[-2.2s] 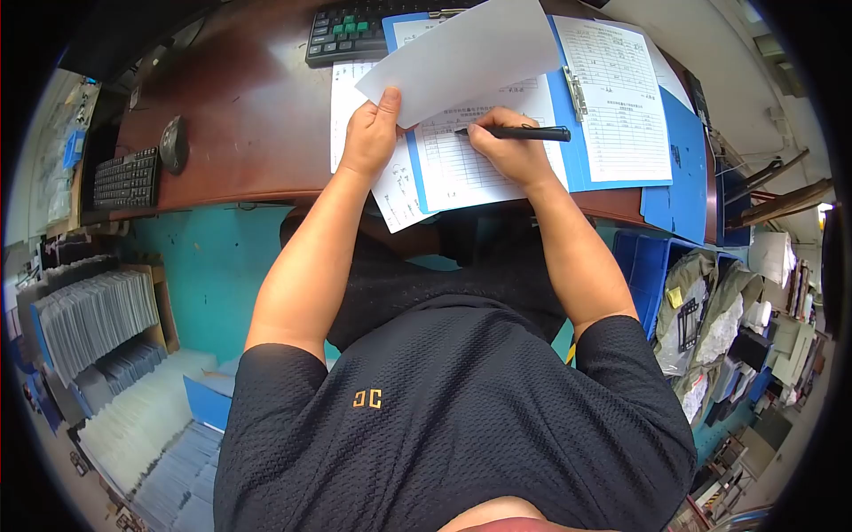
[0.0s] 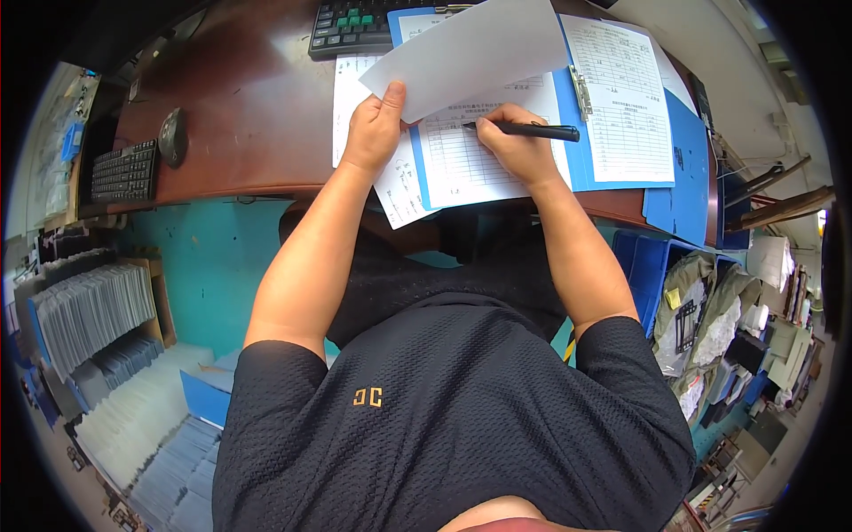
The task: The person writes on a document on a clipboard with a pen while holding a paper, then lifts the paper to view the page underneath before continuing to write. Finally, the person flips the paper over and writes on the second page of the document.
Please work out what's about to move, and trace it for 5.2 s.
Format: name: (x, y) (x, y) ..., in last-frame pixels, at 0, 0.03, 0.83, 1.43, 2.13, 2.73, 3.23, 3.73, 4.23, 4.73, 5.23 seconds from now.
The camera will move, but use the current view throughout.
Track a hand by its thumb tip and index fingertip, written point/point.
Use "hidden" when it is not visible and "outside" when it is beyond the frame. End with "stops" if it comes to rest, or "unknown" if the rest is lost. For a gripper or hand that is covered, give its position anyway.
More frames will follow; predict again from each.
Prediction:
black pen: (527, 130) (527, 130) (529, 128) (529, 129) (539, 133) (531, 131) (545, 131) (545, 133) (560, 129) (563, 137) (571, 136)
right hand: (481, 124)/(485, 125) (482, 124)/(485, 125) (482, 123)/(485, 126) (480, 125)/(484, 125) (491, 123)/(491, 114) (487, 126)/(487, 123) (502, 122)/(503, 121) (504, 125)/(504, 123) (515, 119)/(513, 123) (522, 126)/(522, 124) (529, 124)/(529, 124)

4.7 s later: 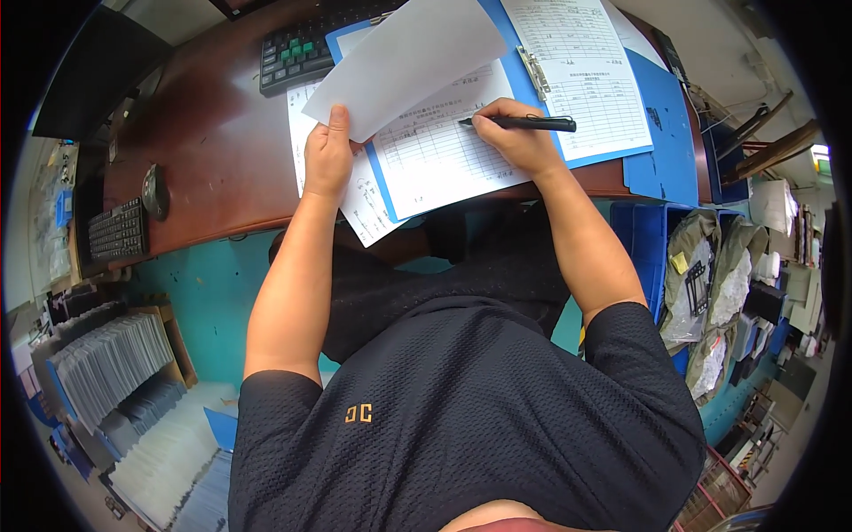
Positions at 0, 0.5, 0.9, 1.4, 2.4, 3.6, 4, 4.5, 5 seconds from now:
black pen: (523, 122) (531, 120) (492, 135) (490, 137) (508, 130) (528, 125) stops
right hand: (478, 121)/(479, 118) (486, 117)/(487, 117) (444, 134)/(446, 130) (441, 137)/(445, 134) (461, 129)/(464, 129) (480, 123)/(483, 122) (482, 123)/(484, 124) (481, 127)/(483, 127) (486, 125)/(490, 127)

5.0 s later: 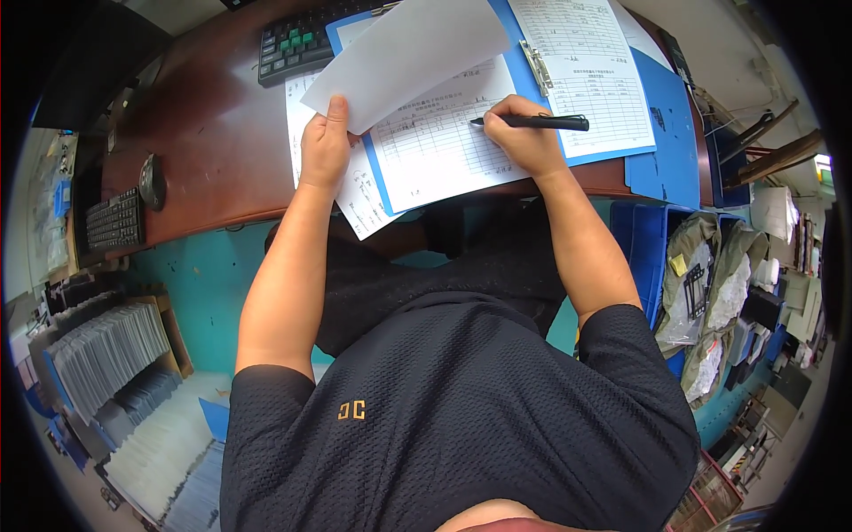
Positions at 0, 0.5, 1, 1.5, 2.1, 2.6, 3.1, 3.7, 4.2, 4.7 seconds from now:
black pen: (535, 121) (534, 120) (532, 121) (533, 122) (494, 138) (511, 132) (504, 142) (511, 136) (514, 137) (496, 149)
right hand: (487, 119)/(491, 121) (489, 114)/(492, 117) (484, 115)/(488, 117) (483, 115)/(485, 114) (445, 138)/(448, 134) (461, 133)/(463, 130) (452, 142)/(454, 136) (461, 135)/(462, 132) (464, 135)/(468, 134) (446, 151)/(449, 142)

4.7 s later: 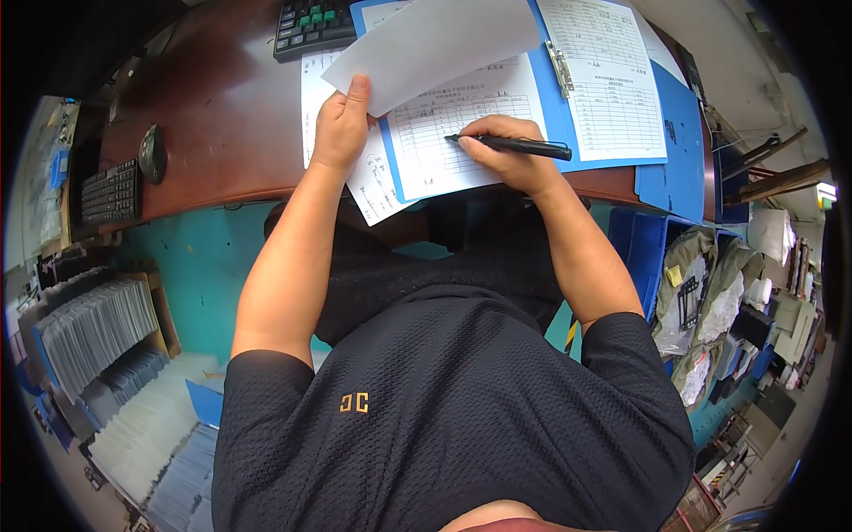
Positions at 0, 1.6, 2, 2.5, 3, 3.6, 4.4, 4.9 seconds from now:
black pen: (514, 145) (544, 131) (540, 133) (547, 132) (548, 134) (554, 133) (550, 141) (514, 153)
right hand: (464, 142)/(466, 134) (500, 121)/(501, 119) (500, 125)/(502, 124) (503, 125)/(506, 126) (503, 128)/(508, 130) (511, 127)/(515, 130) (497, 127)/(499, 124) (469, 144)/(471, 141)

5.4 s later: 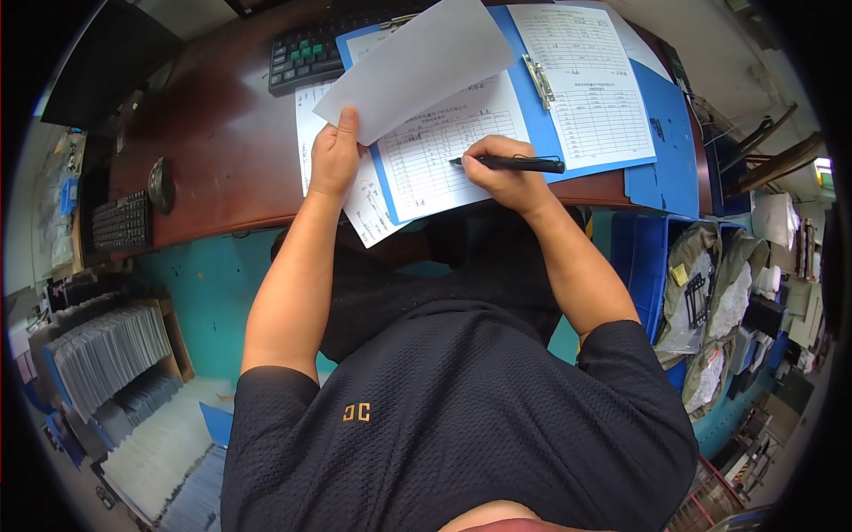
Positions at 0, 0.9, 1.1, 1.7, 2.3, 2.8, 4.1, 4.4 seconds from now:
black pen: (513, 162) (535, 157) (537, 158) (574, 174) (539, 188) (558, 176) (587, 213) (588, 214)
white printed form sheet: (417, 66) (416, 68) (418, 69) (388, 51) (369, 43) (355, 29) (448, 121) (454, 143)
blue clipboard folder with forms: (511, 98) (511, 98) (511, 98) (511, 98) (508, 102) (507, 104) (517, 129) (519, 131)
left hand: (349, 109)/(367, 114) (349, 108)/(370, 123) (352, 109)/(371, 127) (336, 106)/(357, 105) (317, 104)/(338, 100) (293, 83)/(316, 75) (387, 169)/(391, 160) (413, 227)/(417, 212)
right hand: (467, 161)/(470, 160) (492, 152)/(496, 154) (495, 151)/(498, 152) (548, 142)/(551, 131) (510, 181)/(527, 151) (534, 157)/(545, 140) (558, 186)/(563, 170) (564, 184)/(566, 171)

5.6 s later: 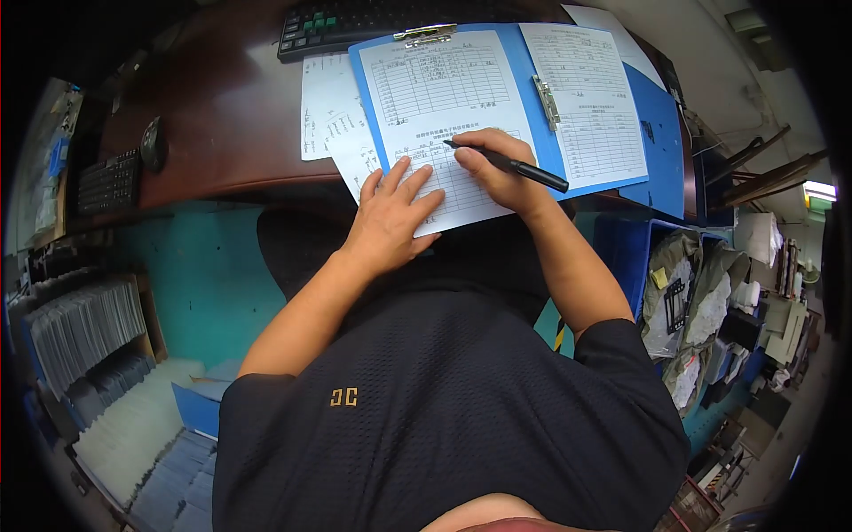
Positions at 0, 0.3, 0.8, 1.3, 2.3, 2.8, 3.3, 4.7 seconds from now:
right hand: (466, 155)/(465, 140) (454, 161)/(458, 157) (458, 162)/(460, 159) (457, 165)/(460, 163) (466, 159)/(467, 154) stops

